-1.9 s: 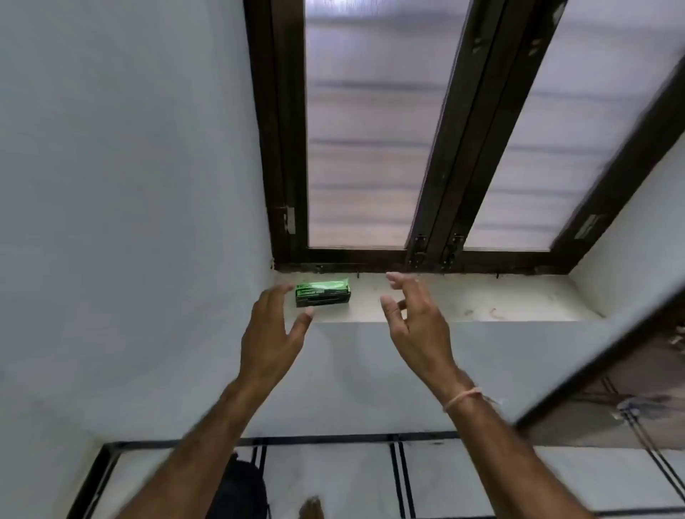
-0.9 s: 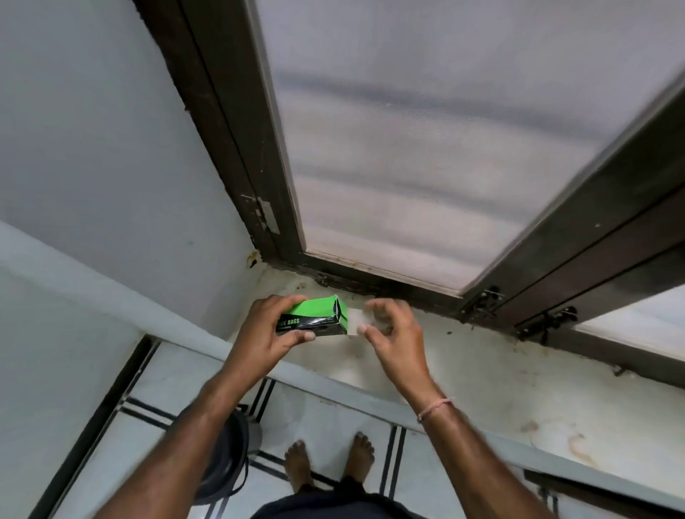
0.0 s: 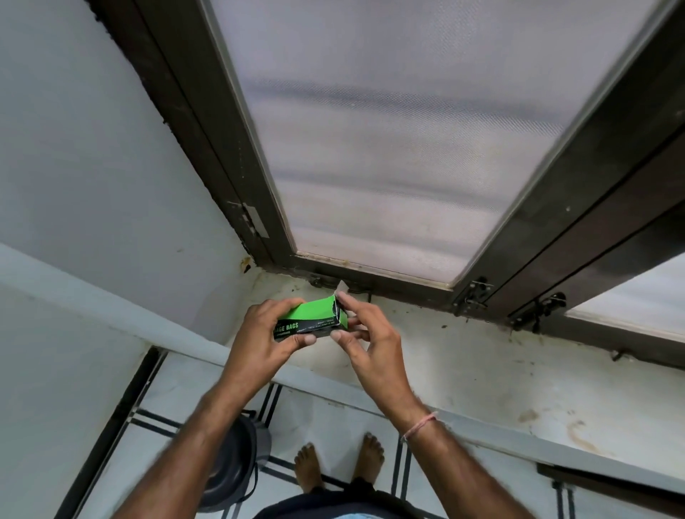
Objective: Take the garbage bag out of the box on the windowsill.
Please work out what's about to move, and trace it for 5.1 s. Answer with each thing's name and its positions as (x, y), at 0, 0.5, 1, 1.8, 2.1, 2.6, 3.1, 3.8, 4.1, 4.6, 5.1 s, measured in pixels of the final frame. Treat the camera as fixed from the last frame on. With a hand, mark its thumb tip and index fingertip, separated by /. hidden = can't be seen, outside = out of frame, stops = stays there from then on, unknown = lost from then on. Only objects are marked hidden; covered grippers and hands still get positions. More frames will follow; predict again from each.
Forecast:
green and black garbage bag box: (309, 319) (303, 315) (325, 299) (299, 320) (287, 326) stops
roll of black garbage bags: hidden hidden (357, 325) (355, 331) (319, 347) (265, 399) (214, 444) (196, 436) (197, 439) (195, 438) (194, 450)
left hand: (314, 337)/(302, 299) (309, 331)/(299, 292) (304, 320)/(313, 275) (317, 339)/(290, 297) (315, 324)/(322, 312) (275, 360)/(292, 357) (214, 394)/(248, 400) (194, 392)/(234, 392) (188, 398)/(236, 398) (192, 396)/(234, 393) (187, 399)/(240, 400)
right hand: (335, 331)/(339, 292) (333, 326)/(338, 307) (362, 297)/(344, 297) (366, 341)/(364, 319) (322, 334)/(322, 330) (317, 346)/(313, 354) (256, 391)/(257, 405) (272, 388)/(253, 388) (254, 392)/(252, 410) (252, 392)/(257, 399) (243, 389)/(237, 414)

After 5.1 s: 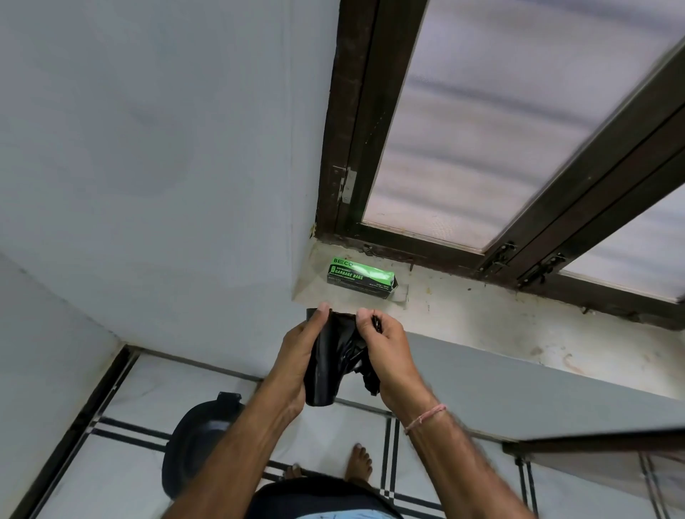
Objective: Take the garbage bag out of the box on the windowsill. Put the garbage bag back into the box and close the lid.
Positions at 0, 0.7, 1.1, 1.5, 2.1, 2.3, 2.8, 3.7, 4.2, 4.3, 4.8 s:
green and black garbage bag box: (362, 277) (362, 277) (362, 277) (362, 277) (362, 277) (362, 277) (362, 277) (375, 267) (380, 259) (385, 261) (388, 264)
roll of black garbage bags: (319, 357) (314, 356) (324, 353) (331, 348) (328, 339) (332, 345) (340, 337) (438, 266) (452, 269) (457, 266) (460, 273)
single black garbage bag: hidden hidden hidden hidden (363, 355) (365, 362) (393, 367) (470, 311) (491, 312) (492, 312) (499, 320)
left hand: (332, 303)/(346, 323) (329, 298)/(341, 327) (331, 302)/(348, 319) (331, 297)/(345, 308) (323, 281)/(332, 306) (328, 287)/(334, 313) (333, 292)/(340, 305) (377, 284)/(367, 256) (383, 275)/(374, 245) (388, 277)/(380, 248) (389, 281)/(382, 249)
right hand: (359, 307)/(352, 329) (342, 315)/(342, 329) (349, 312)/(347, 320) (352, 307)/(352, 312) (360, 302)/(357, 312) (362, 314)/(359, 324) (358, 318)/(354, 316) (451, 269)/(446, 262) (463, 271)/(458, 262) (470, 267)/(465, 259) (472, 276)/(466, 269)

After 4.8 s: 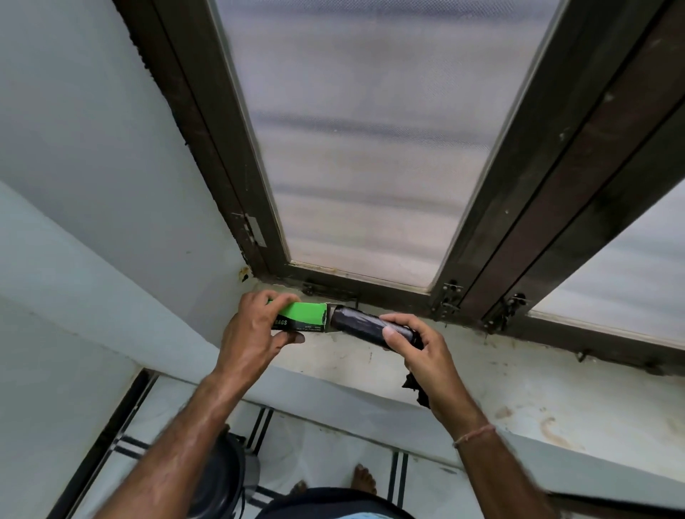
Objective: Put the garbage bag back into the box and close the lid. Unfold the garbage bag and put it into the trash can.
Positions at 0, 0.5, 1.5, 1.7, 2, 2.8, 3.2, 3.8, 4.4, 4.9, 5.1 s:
green and black garbage bag box: (296, 316) (307, 323) (320, 339) (322, 341) (319, 341) (322, 342) (314, 337) (308, 330) (297, 333) stops
single black garbage bag: (415, 387) (410, 387) (384, 349) (388, 352) (398, 353) (384, 350) (370, 348) (363, 366) (318, 410) (162, 485) outside
left hand: (302, 335)/(296, 298) (312, 341)/(308, 302) (327, 357)/(320, 321) (329, 360)/(322, 323) (325, 359)/(318, 323) (329, 360)/(324, 324) (321, 352)/(314, 318) (312, 348)/(303, 306) (315, 366)/(315, 380) (134, 443)/(145, 457) outside
right hand: (388, 331)/(382, 321) (380, 335)/(375, 321) (358, 341)/(358, 327) (365, 342)/(364, 335) (371, 340)/(389, 315) (356, 341)/(363, 332) (346, 338)/(346, 326) (342, 326)/(344, 319) (331, 344)/(296, 361) (167, 451)/(176, 457) outside

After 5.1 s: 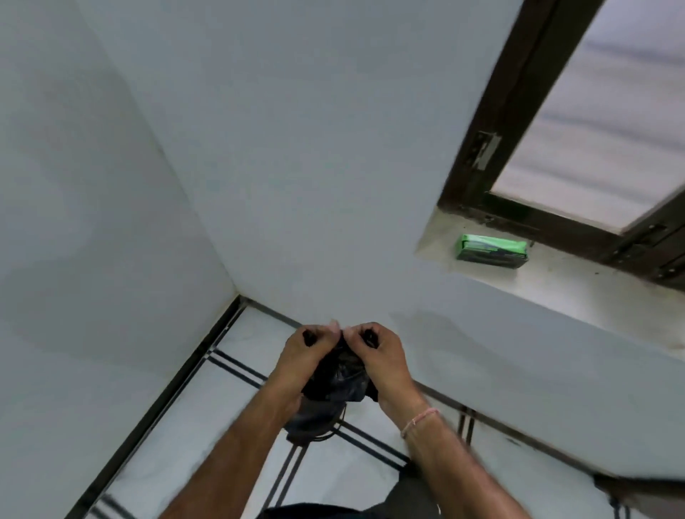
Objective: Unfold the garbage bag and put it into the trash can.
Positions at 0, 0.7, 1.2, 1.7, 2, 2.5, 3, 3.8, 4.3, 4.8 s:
single black garbage bag: (339, 372) (211, 456) (170, 442) (114, 427) (81, 445) (111, 450) (165, 445) (148, 432) (148, 444) (187, 415)
left hand: (338, 321)/(341, 340) (199, 403)/(216, 405) (144, 380)/(173, 387) (117, 381)/(96, 408) (74, 377)/(112, 405) (73, 364)/(109, 374) (103, 381)/(143, 431) (153, 389)/(156, 409) (134, 388)/(168, 407) (121, 368)/(162, 387)
right hand: (344, 333)/(347, 341) (247, 391)/(248, 396) (184, 398)/(170, 413) (153, 381)/(157, 382) (88, 394)/(104, 407) (175, 384)/(156, 399) (241, 391)/(220, 398) (184, 367)/(187, 375) (158, 389)/(158, 409) (249, 387)/(223, 392)

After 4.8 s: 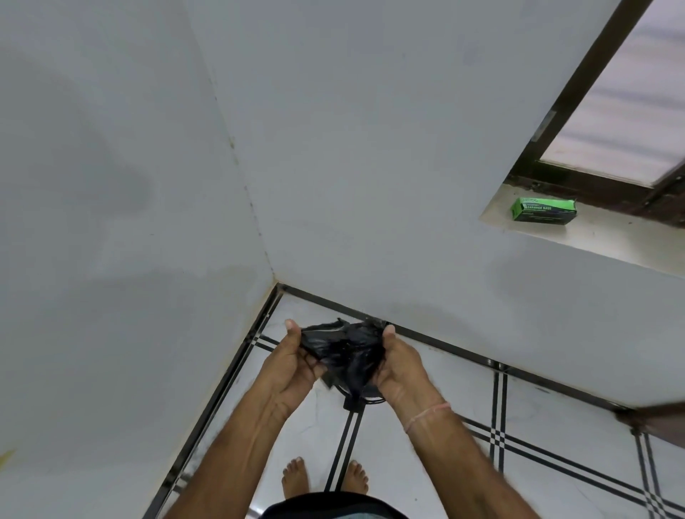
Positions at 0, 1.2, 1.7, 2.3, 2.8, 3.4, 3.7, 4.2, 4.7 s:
single black garbage bag: (346, 351) (347, 337) (343, 328) (354, 304) (337, 345) (328, 306) (337, 294) (356, 329) (360, 352)
left hand: (293, 317)/(325, 330) (275, 321)/(289, 323) (292, 297)/(308, 301) (289, 246)/(320, 269) (266, 292)/(299, 309) (265, 252)/(295, 265) (283, 243)/(307, 258) (320, 295)/(331, 306) (334, 324)/(348, 335)
right hand: (384, 328)/(366, 334) (414, 310)/(405, 303) (404, 276)/(376, 294) (404, 241)/(383, 268) (385, 291)/(367, 309) (392, 277)/(369, 285) (394, 270)/(372, 279) (391, 312)/(380, 318) (397, 337)/(382, 339)

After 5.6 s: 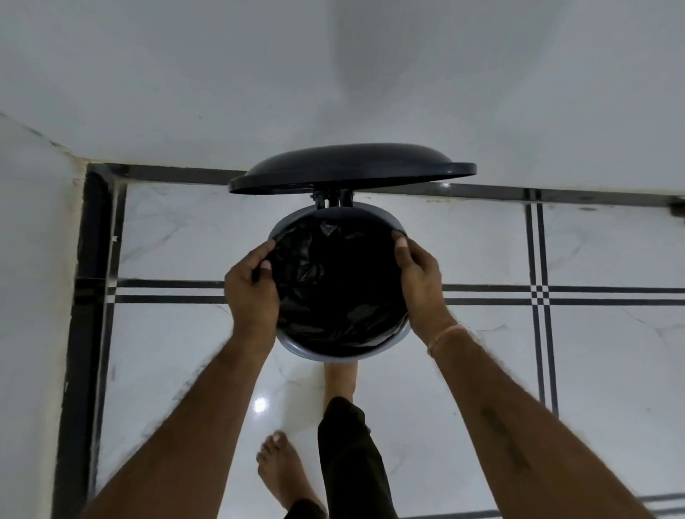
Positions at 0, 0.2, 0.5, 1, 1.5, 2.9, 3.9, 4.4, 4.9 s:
single black garbage bag: (338, 282) (332, 282) (338, 290) (335, 299) (339, 275) (341, 265) (337, 281) (342, 278) (340, 276)
left hand: (264, 271)/(273, 246) (258, 284)/(257, 263) (328, 233)/(323, 214) (285, 232)/(282, 249) (256, 212)/(253, 231) (259, 261)/(266, 268) (261, 329)/(260, 328) (264, 291)/(272, 301) (256, 293)/(259, 281)
right hand: (396, 239)/(383, 240) (395, 240)/(390, 230) (394, 250)/(379, 241) (371, 252)/(371, 235) (391, 214)/(387, 220) (413, 271)/(425, 257) (413, 334)/(408, 336) (430, 296)/(408, 299) (421, 274)/(422, 274)

